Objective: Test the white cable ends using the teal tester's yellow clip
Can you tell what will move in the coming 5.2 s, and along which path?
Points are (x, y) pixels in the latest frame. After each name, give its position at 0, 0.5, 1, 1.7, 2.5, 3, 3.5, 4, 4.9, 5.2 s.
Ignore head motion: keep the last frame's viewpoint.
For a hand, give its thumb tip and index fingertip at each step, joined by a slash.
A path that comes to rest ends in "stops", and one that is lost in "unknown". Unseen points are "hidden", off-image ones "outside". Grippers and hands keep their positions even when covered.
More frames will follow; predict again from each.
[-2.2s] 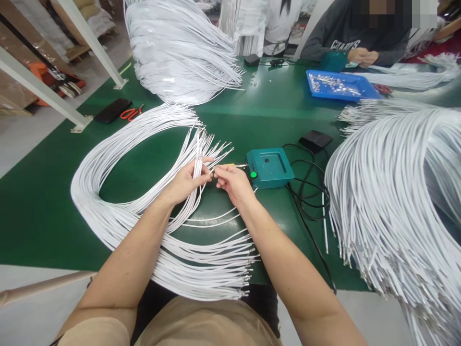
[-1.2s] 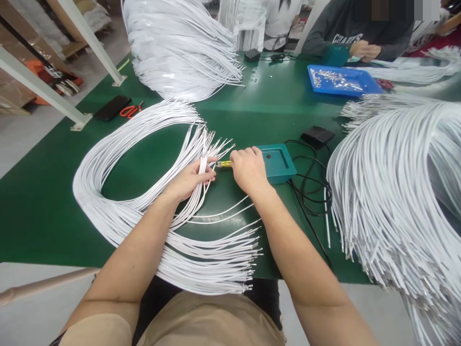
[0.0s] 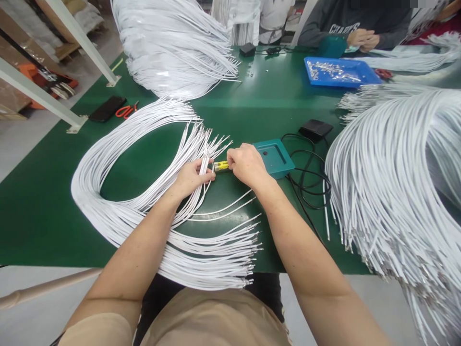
left hand: (216, 176)/(214, 163) (218, 176)/(215, 164) (209, 173)/(208, 163) (207, 168)/(210, 160) (214, 174)/(206, 167) (215, 174)/(207, 168) (215, 174)/(207, 169) (214, 175)/(206, 169) (219, 173)/(210, 171) (214, 172)/(206, 169)
right hand: (234, 161)/(230, 165) (242, 150)/(245, 142) (196, 185)/(199, 188) (199, 186)/(206, 181) (215, 164)/(216, 168) (215, 161)/(217, 165) (214, 162)/(215, 165) (216, 156)/(216, 164) (219, 150)/(215, 165) (218, 153)/(215, 165)

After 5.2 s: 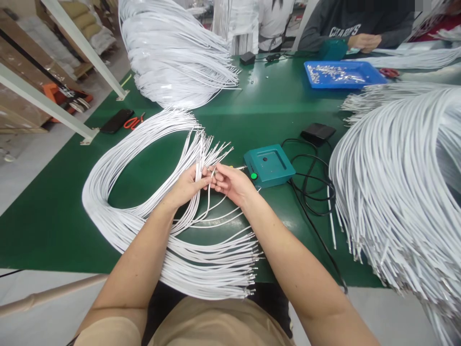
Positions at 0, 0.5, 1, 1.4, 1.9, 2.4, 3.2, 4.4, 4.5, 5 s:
left hand: (213, 179)/(206, 176) (212, 178)/(214, 161) (215, 178)/(214, 167) (217, 179)/(215, 169) (218, 181)/(216, 172) (215, 179)/(211, 169) (209, 186)/(213, 171) (213, 183)/(205, 178) (213, 182)/(205, 178) (215, 183)/(209, 179)
right hand: (216, 161)/(214, 173) (215, 168)/(214, 175) (231, 169)/(227, 168) (232, 171)/(229, 171) (231, 170)/(229, 169) (235, 160)/(238, 150) (212, 176)/(212, 184) (211, 171)/(213, 178) (213, 171)/(214, 178) (216, 163)/(211, 172)

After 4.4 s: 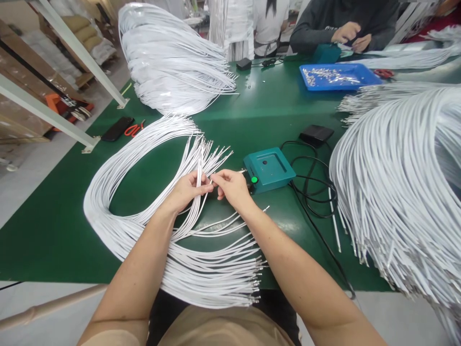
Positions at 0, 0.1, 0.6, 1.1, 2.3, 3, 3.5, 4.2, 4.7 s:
left hand: (213, 188)/(206, 184) (213, 187)/(205, 184) (215, 189)/(209, 185) (211, 186)/(204, 182) (215, 186)/(215, 173) stops
right hand: (211, 177)/(214, 184) (213, 176)/(214, 184) (216, 169)/(211, 178) (215, 168)/(213, 179) (234, 175)/(229, 177) (219, 174)/(217, 178) (229, 174)/(225, 175) (235, 174)/(229, 177) (243, 162)/(245, 152)

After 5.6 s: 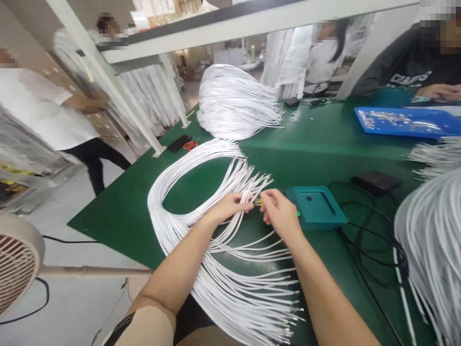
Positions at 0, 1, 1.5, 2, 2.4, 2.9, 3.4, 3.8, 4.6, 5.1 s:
left hand: (254, 207)/(256, 201) (258, 210)/(252, 207) (256, 210)/(251, 208) (257, 209)/(252, 208) (259, 209)/(249, 206) (254, 208)/(245, 205) (256, 208)/(258, 197) (254, 207)/(253, 198) stops
right hand: (259, 195)/(259, 203) (255, 197)/(258, 205) (254, 199)/(258, 203) (256, 198)/(257, 202) (258, 198)/(261, 207) (259, 195)/(261, 209) (256, 201)/(253, 205) (266, 202)/(262, 200) (270, 204)/(266, 205) (282, 196)/(286, 184)

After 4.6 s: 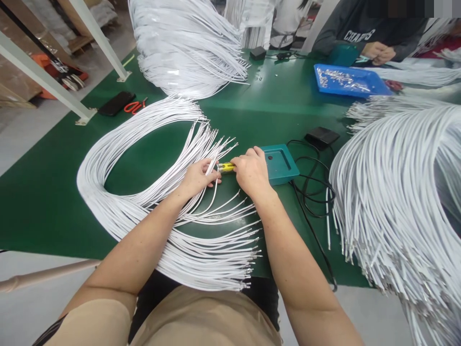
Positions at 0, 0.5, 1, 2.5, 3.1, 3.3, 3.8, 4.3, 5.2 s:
bunch of white cables: (210, 167) (208, 166) (203, 162) (204, 163) (207, 166) (208, 166) (208, 166) (209, 166) (202, 160)
left hand: (221, 175)/(219, 165) (220, 174)/(218, 163) (213, 165)/(215, 161) (219, 172)/(212, 166) (220, 173)/(219, 162) (221, 174)/(220, 162) (222, 175)/(219, 164) (222, 175)/(219, 166) (214, 166)/(211, 163)
right hand: (236, 165)/(232, 167) (247, 155)/(251, 141) (199, 204)/(206, 208) (222, 157)/(223, 167) (225, 163)/(224, 161) (236, 164)/(234, 166) (240, 164)/(235, 168) (256, 152)/(260, 140) (209, 178)/(209, 184)

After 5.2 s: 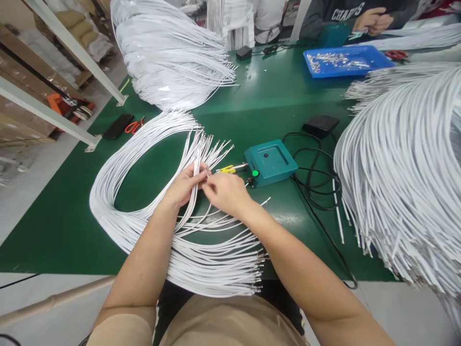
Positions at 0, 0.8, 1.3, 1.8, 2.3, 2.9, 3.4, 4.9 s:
bunch of white cables: (197, 168) (200, 170) (204, 172) (204, 172) (207, 171) (209, 174) (201, 171) (201, 172)
left hand: (208, 173)/(207, 170) (213, 178)/(208, 166) (215, 180)/(214, 167) (216, 178)/(214, 167) (219, 178)/(215, 167) (220, 181)/(216, 172) (213, 179)/(210, 170) (216, 177)/(206, 175)
right hand: (205, 186)/(208, 191) (216, 174)/(209, 174) (217, 174)/(213, 178) (226, 167)/(224, 167) (236, 167)/(230, 170) (236, 165)/(232, 162) (229, 161)/(230, 155) (212, 169)/(216, 172)

